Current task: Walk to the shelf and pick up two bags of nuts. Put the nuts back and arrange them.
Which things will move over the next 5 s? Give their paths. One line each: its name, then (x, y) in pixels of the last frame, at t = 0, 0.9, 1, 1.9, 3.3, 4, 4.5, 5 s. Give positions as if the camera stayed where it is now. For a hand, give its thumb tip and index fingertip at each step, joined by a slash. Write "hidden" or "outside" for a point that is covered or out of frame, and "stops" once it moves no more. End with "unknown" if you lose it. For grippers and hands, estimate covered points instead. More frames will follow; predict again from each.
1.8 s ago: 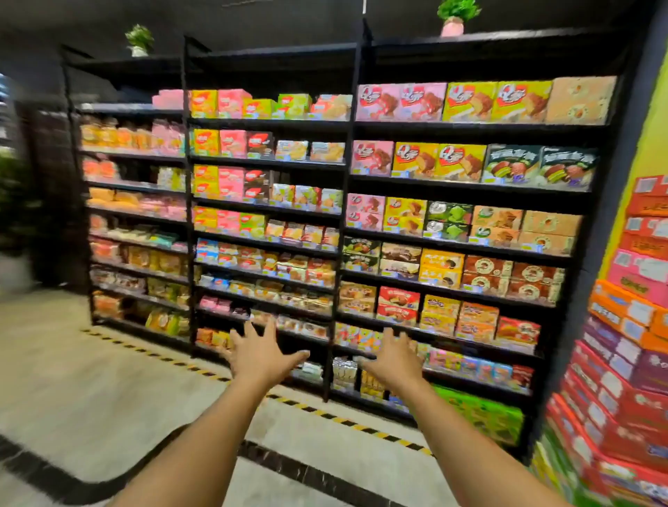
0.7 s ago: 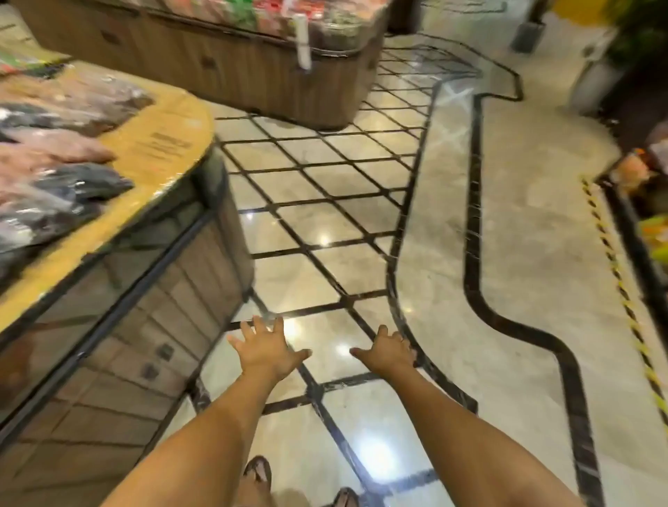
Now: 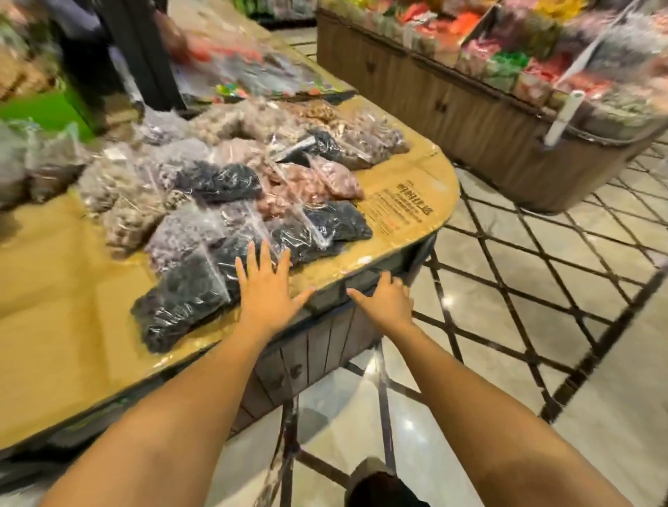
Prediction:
clear bag of round nuts: (219, 122) (219, 122) (219, 122) (229, 106) (41, 319) outside outside (52, 191)
clear bag of round nuts: (269, 123) (269, 123) (269, 123) (273, 132) (174, 241) (135, 261) (90, 283) (62, 232)
left hand: (313, 286)/(285, 247) (293, 142)/(247, 130) (274, 135)/(230, 121) (245, 117)/(209, 112) (64, 310)/(39, 321) outside outside (16, 201)/(36, 186)
right hand: (349, 287)/(385, 274) (328, 141)/(345, 131) (313, 134)/(329, 127) (272, 134)/(287, 131) (168, 231)/(170, 207) (112, 226)/(142, 220) (89, 272)/(113, 264) (46, 199)/(73, 187)

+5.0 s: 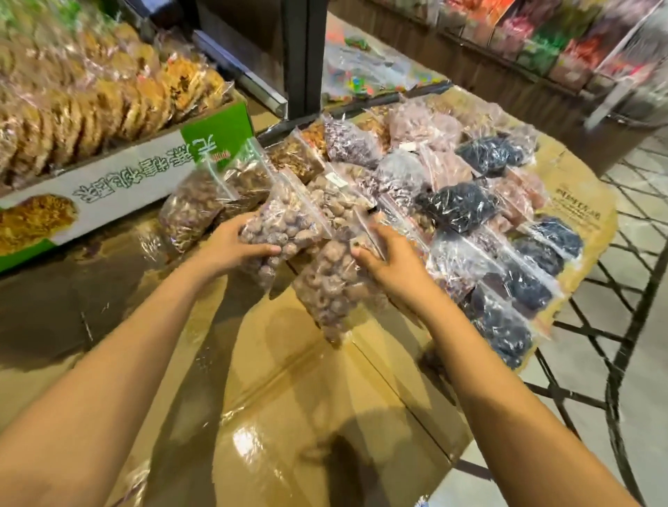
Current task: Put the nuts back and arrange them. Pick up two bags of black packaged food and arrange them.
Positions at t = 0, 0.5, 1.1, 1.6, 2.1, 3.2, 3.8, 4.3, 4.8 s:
clear bag of round nuts: (280, 228) (284, 231) (282, 230) (266, 243) stops
clear bag of round nuts: (336, 280) (317, 274) (312, 287) (304, 290) stops
bag of black dried fruit: (459, 206) (459, 206) (459, 206) (459, 206) (471, 199) (475, 202) (555, 173) (599, 173) (636, 173)
bag of black dried fruit: (487, 155) (487, 155) (487, 155) (487, 155) (487, 155) (470, 161) (552, 154) (556, 225) (568, 220)
left hand: (288, 250)/(272, 225) (284, 222)/(272, 222) (279, 228)/(247, 216) (370, 233)/(334, 185) (497, 201)/(452, 168) (499, 213)/(444, 181) (542, 199)/(524, 163) (578, 202)/(561, 171) (580, 212)/(572, 169)
right hand: (351, 250)/(358, 230) (332, 248)/(336, 218) (343, 264)/(367, 239) (434, 247)/(472, 233) (499, 169)/(521, 173) (494, 171)/(472, 139) (574, 168)/(557, 142) (589, 238)/(550, 203) (594, 219)/(541, 194)

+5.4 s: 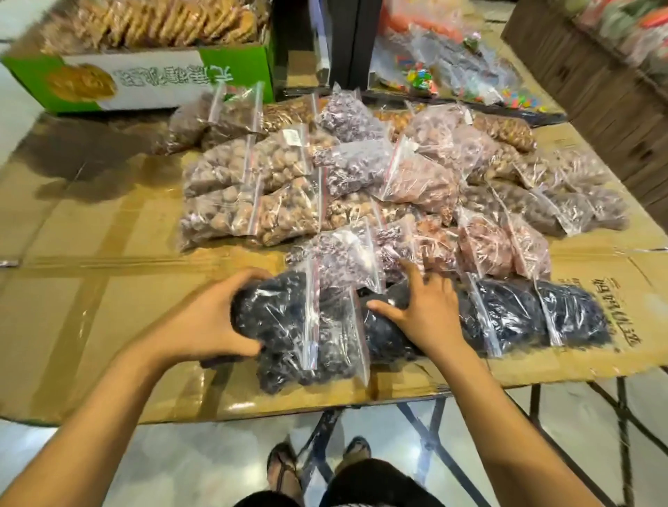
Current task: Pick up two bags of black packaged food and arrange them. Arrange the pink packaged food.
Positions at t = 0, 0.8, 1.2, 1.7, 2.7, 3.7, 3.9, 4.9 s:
bag of black dried fruit: (273, 312) (259, 327) hidden hidden (272, 324) stops
bag of pink snacks: (467, 149) (467, 149) (467, 149) (467, 149) (467, 149) (470, 145) (450, 158) (607, 198)
bag of pink snacks with white label: (432, 125) (432, 125) (432, 125) (432, 125) (432, 125) (431, 128) (416, 137) (543, 155)
left hand: (261, 352)/(279, 283) (296, 332)/(269, 253) (514, 249)/(461, 204) (548, 207)/(493, 179) (610, 201)/(552, 196) (501, 105)/(472, 148) (472, 123)/(457, 178) (619, 193)/(629, 197)
right hand: (369, 300)/(405, 259) (464, 270)/(476, 227) (605, 267)/(623, 239) (611, 229)/(618, 210) (605, 183)/(579, 156) (464, 109)/(432, 91) (450, 115)/(411, 112) (579, 151)/(553, 144)

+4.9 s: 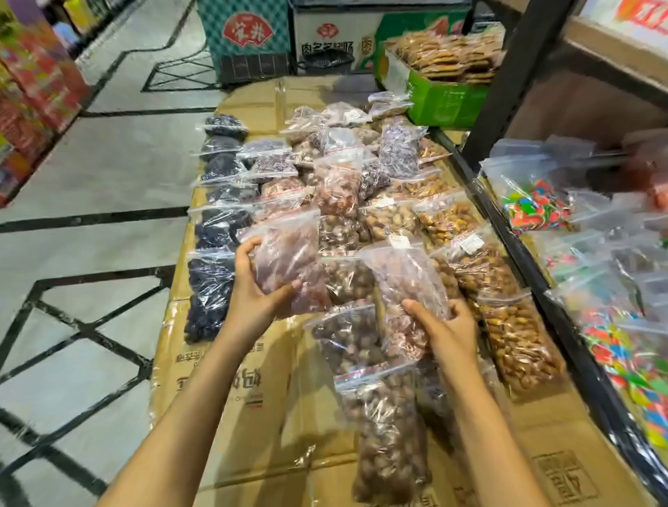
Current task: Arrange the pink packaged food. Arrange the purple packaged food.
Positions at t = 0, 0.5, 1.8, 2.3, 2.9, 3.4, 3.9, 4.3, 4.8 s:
bag of pink snacks: (289, 259) (277, 290) (285, 299) stops
bag of pink snacks with white label: (407, 291) (304, 309) (293, 362) stops
bag of pink snacks: (338, 186) (338, 186) (338, 186) (340, 172) (377, 230) (370, 250) (314, 384) (302, 434) (241, 375)
bag of purple snacks: (340, 142) (340, 142) (340, 142) (340, 142) (356, 159) (340, 119) (278, 223) (181, 309) (137, 256)
left hand: (301, 282)/(267, 240) (261, 305)/(253, 299) (264, 207)/(265, 197) (299, 150)/(299, 141) (328, 171)/(366, 146) (336, 116)/(344, 94) (278, 224)/(288, 183) (173, 322)/(191, 271) (121, 252)/(131, 221)
right hand: (404, 306)/(429, 302) (272, 335)/(313, 336) (277, 274)/(323, 265) (317, 175)/(354, 187) (354, 217)/(374, 245) (349, 242)/(376, 249) (292, 395)/(322, 383) (248, 456)/(313, 422) (209, 330)/(263, 306)

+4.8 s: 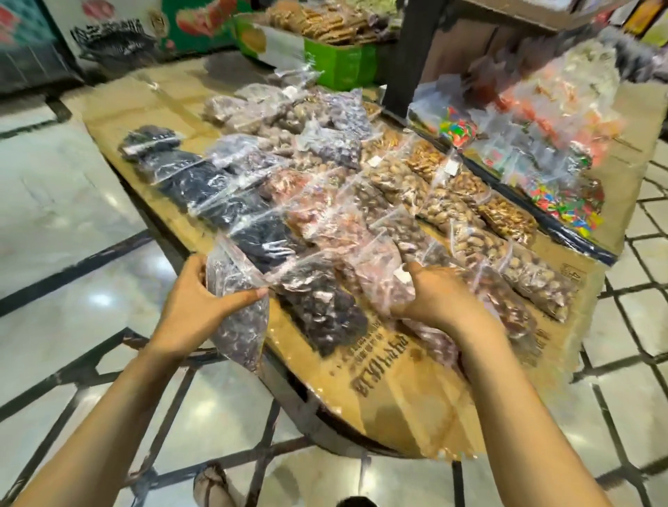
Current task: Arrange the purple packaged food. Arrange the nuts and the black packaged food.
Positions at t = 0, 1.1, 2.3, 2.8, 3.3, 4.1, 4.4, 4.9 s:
bag of pink snacks: (428, 329) hidden (388, 251) stops
bag of purple snacks: (238, 303) (163, 64) (206, 143) stops
bag of purple snacks: (332, 145) (332, 145) (326, 143) (330, 162) (327, 158) (198, 126) (165, 123) (142, 81)
bag of purple snacks: (348, 112) (348, 112) (348, 112) (358, 130) (341, 101) (251, 159) (239, 186) (248, 199)
left hand: (265, 293)/(232, 263) (164, 76)/(149, 39) (276, 73)/(293, 75) (354, 107)/(346, 108) (322, 66)/(317, 59) (184, 80)/(193, 89) (170, 100)/(154, 113) (90, 32)/(157, 73)
right hand: (388, 311)/(405, 270) (223, 137)/(269, 148) (313, 122)/(349, 127) (326, 132)/(361, 155) (319, 128)/(334, 153) (154, 72)/(188, 137) (120, 63)/(156, 132) (91, 42)/(116, 72)

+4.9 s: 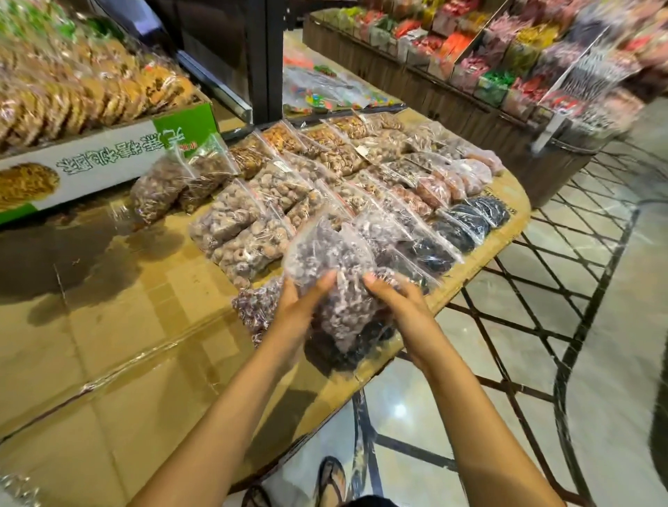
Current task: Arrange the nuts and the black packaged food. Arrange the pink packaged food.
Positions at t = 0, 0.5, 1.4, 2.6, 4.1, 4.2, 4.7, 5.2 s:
clear bag of round nuts: (254, 249) (254, 249) (254, 249) (254, 249) (266, 239) (267, 239) (268, 233) (278, 227)
bag of purple snacks: (334, 274) (248, 321) (234, 315) (277, 271) (268, 287) stops
left hand: (342, 278)/(307, 260) (243, 330)/(238, 274) (242, 343)/(211, 291) (308, 282)/(267, 242) (278, 234)/(242, 226) (282, 236)/(247, 227) (277, 221)/(257, 223) (282, 216)/(265, 218)
right hand: (360, 280)/(361, 280) (346, 313)/(348, 322) (312, 274)/(325, 282) (362, 236)/(375, 243) (317, 206)/(338, 193) (321, 207)/(340, 193) (325, 192)/(330, 196) (328, 200)/(331, 205)

